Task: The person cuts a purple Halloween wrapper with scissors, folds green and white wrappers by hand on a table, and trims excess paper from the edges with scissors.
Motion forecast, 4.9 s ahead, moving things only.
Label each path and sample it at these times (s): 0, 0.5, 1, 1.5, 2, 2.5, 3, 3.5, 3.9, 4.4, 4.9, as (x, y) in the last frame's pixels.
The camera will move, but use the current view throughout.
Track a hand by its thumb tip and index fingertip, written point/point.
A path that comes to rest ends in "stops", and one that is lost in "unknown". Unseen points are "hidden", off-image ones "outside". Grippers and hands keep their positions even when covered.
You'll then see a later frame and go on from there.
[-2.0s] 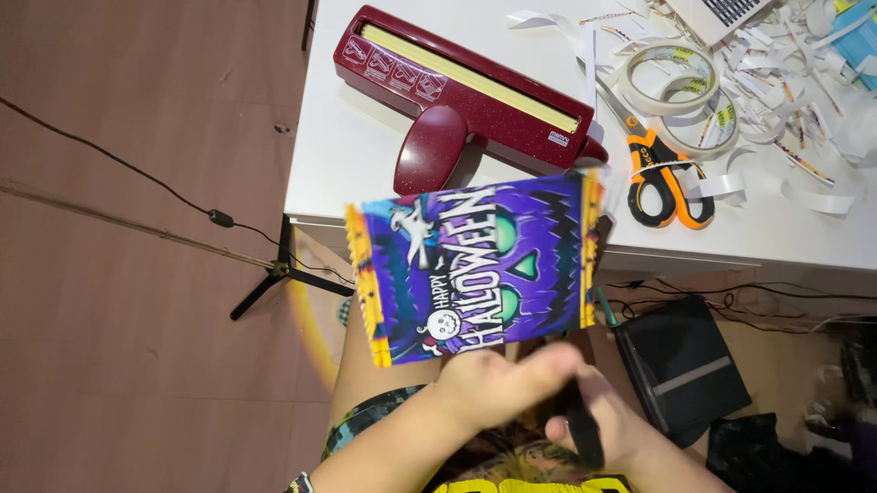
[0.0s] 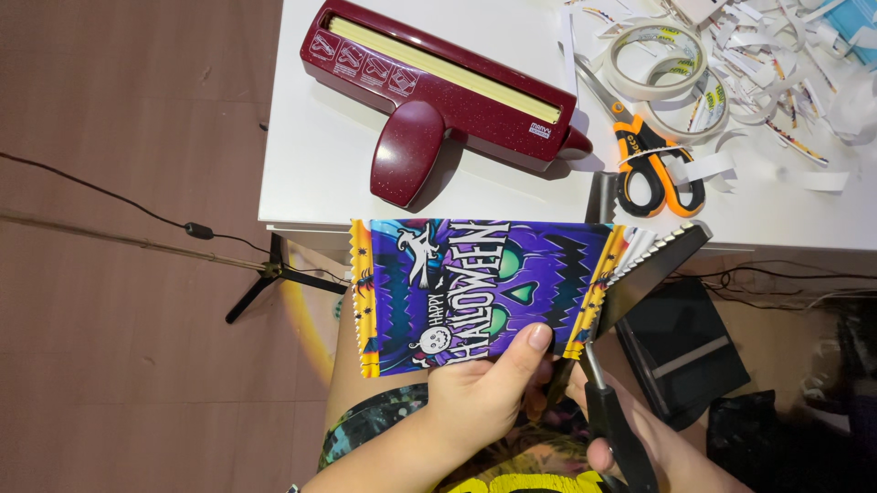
purple Halloween packet: (480, 294) (481, 299) (483, 305) (499, 294) (573, 189) (550, 169) (487, 218) (537, 310) (513, 334) (514, 276) (682, 36)
black pinking shears: (586, 351) (586, 352) (587, 356) (597, 347) (650, 255) (746, 142) (753, 128) (773, 129) stops
left hand: (537, 328)/(542, 299) (540, 330)/(547, 298) (541, 332)/(548, 301) (557, 325)/(571, 293) (618, 234)/(617, 263) (590, 218)/(584, 197) (516, 269)/(517, 234) (534, 334)/(539, 292) (492, 294)/(488, 277) (433, 217)/(463, 211) (436, 150)/(412, 101)
right hand: (586, 367)/(556, 334) (592, 403)/(572, 409) (585, 405)/(511, 339) (576, 432)/(530, 330) (621, 338)/(596, 306) (725, 234)/(722, 213) (744, 196)/(767, 181) (573, 284)/(572, 231) (572, 304)/(573, 273) (571, 323)/(576, 272) (718, 131)/(716, 104)

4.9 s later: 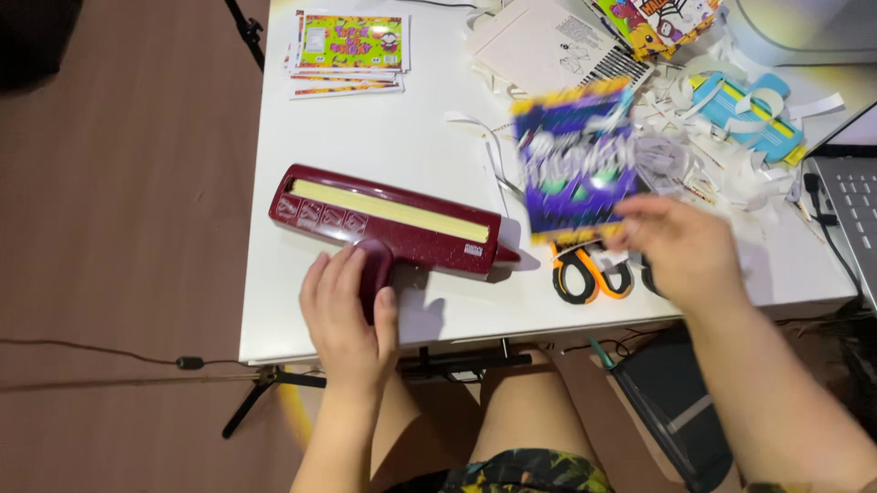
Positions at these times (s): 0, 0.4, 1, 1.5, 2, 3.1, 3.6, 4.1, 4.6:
purple Halloween packet: (577, 162) (659, 2) outside stops
maroon paper crimper: (385, 226) (385, 226) (385, 226) (390, 211) (608, 125) (647, 143) stops
stack of printed wrapper sheets: (348, 59) (348, 59) (348, 59) (348, 59) (348, 59) (348, 59) (364, 60) (411, 149) (412, 162)
green Trick or Treat wrapper: (352, 42) (352, 42) (352, 42) (352, 42) (352, 42) (352, 42) (366, 49) (414, 133) (412, 144)
left hand: (383, 293)/(361, 256) (398, 273)/(364, 237) (397, 270)/(363, 235) (400, 286)/(362, 239) (443, 261)/(377, 215) (458, 143)/(446, 107) (393, 97)/(357, 68) (328, 127)/(310, 136) (349, 129)/(345, 147)
right hand: (623, 230)/(616, 209) (683, 64)/(689, 35) (542, 134)/(539, 94) (433, 266)/(423, 176) (628, 197)/(644, 119) (418, 165)/(435, 120) (428, 136)/(436, 113) (419, 148)/(450, 115) (421, 164)/(440, 116)

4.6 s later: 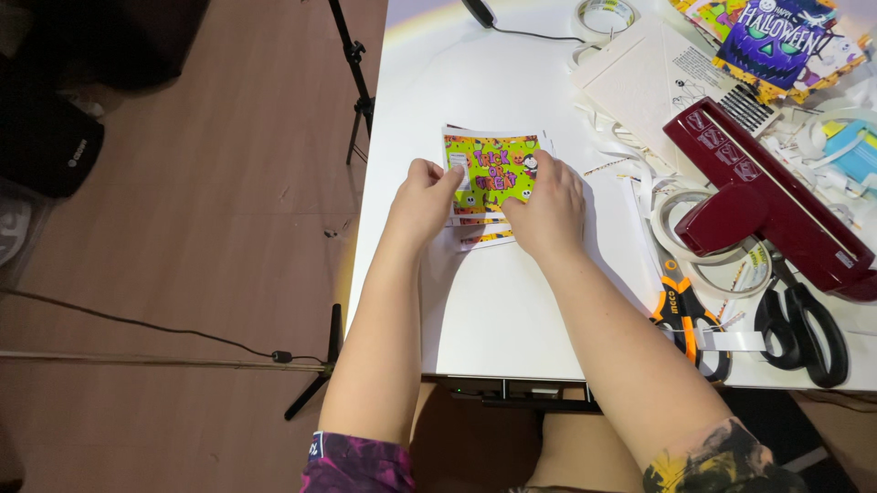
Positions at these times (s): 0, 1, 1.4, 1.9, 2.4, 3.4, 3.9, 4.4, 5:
stack of printed wrapper sheets: (493, 188) (500, 186) (504, 155) (500, 172) (496, 166) (496, 172) (489, 160) (454, 155) (466, 169)
green Trick or Treat wrapper: (495, 171) (499, 166) (507, 138) (493, 180) (492, 184) (495, 182) (487, 170) (457, 159) (472, 152)
left hand: (454, 167)/(444, 181) (474, 197)/(457, 166) (452, 182)/(459, 127) (462, 177)/(431, 128) (451, 184)/(432, 126) (452, 184)/(438, 135) (455, 176)/(439, 156) (440, 165)/(425, 147) (417, 153)/(428, 151)
right hand: (514, 201)/(537, 155) (512, 199)/(539, 154) (530, 167)/(563, 136) (550, 174)/(568, 149) (552, 168)/(579, 125) (537, 171)/(547, 145) (532, 171)/(544, 143) (472, 206)/(477, 184) (504, 179)/(497, 170)

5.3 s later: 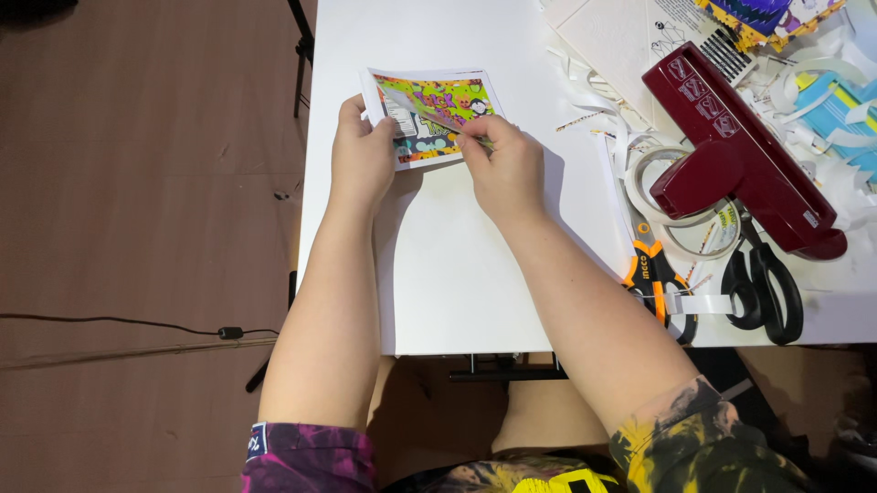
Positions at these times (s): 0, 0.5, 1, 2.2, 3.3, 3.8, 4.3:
stack of printed wrapper sheets: (430, 125) (408, 73) (404, 87) stops
green Trick or Treat wrapper: (437, 104) (433, 109) (423, 131) (394, 201) (402, 185) (417, 192) (425, 234)
left hand: (384, 121)/(383, 100) (348, 85)/(349, 60) (395, 150)/(393, 134) (367, 219)/(302, 181) (368, 224)/(368, 204) (372, 217)/(379, 206) (382, 232)/(397, 218)
right hand: (464, 138)/(465, 133) (476, 144)/(475, 135) (467, 151)/(463, 153) (440, 195)/(386, 162) (439, 158)/(450, 101) (450, 188)/(449, 173) (465, 281)/(457, 273)

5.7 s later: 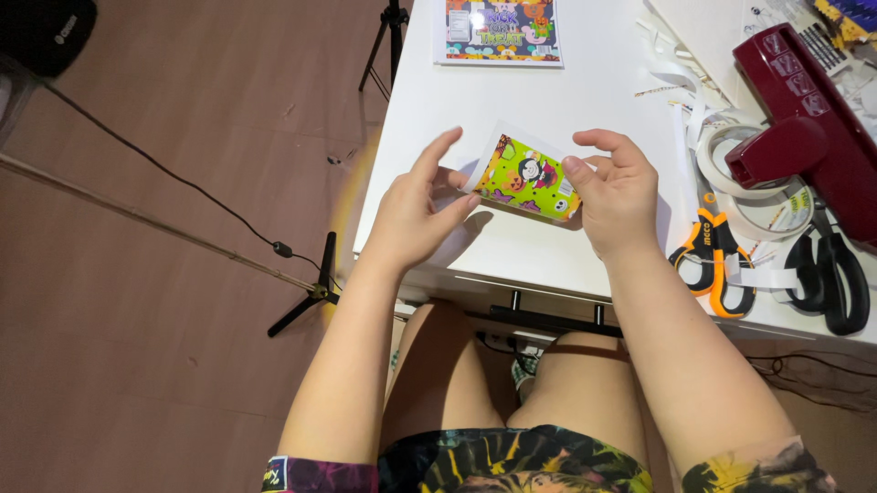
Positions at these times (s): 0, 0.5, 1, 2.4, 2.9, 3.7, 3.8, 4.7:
green Trick or Treat wrapper: (528, 178) (535, 156) (576, 188) (520, 204) stops
left hand: (476, 201)/(460, 135) (515, 156)/(505, 133) (545, 228)/(535, 126) (530, 253)/(518, 218) (532, 257)/(516, 216) (514, 266)/(499, 206) stops
right hand: (561, 163)/(568, 142) (559, 172)/(577, 146) (622, 203)/(653, 145) (543, 227)/(522, 200) (542, 230)/(518, 197) (544, 231)/(518, 194) (545, 232)/(518, 193) (538, 242)/(517, 194)

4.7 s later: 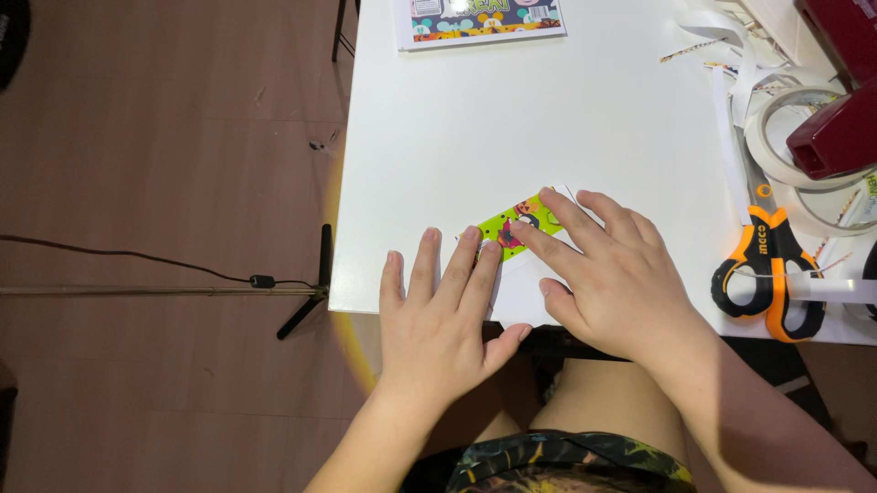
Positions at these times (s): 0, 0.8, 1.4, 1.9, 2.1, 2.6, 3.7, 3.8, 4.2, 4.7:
green Trick or Treat wrapper: (518, 246) (525, 247) (535, 237) (527, 254) (527, 254) (527, 251) (529, 251) (535, 249) (565, 276) (556, 250)
left hand: (528, 323)/(492, 242) (519, 318)/(490, 246) (561, 268)/(528, 200) (478, 287)/(487, 223) (467, 295)/(473, 232) (480, 301)/(465, 233) (497, 275)/(471, 223) (509, 263)/(485, 208) (580, 228)/(572, 221) (471, 214)/(459, 218)
right hand: (548, 281)/(516, 225) (570, 236)/(557, 185) (568, 239)/(540, 194) (567, 237)/(540, 190) (566, 237)/(539, 190) (549, 250)/(506, 212) (555, 224)/(563, 177) (558, 223)/(571, 186) (575, 230)/(578, 227) (641, 197)/(634, 204)

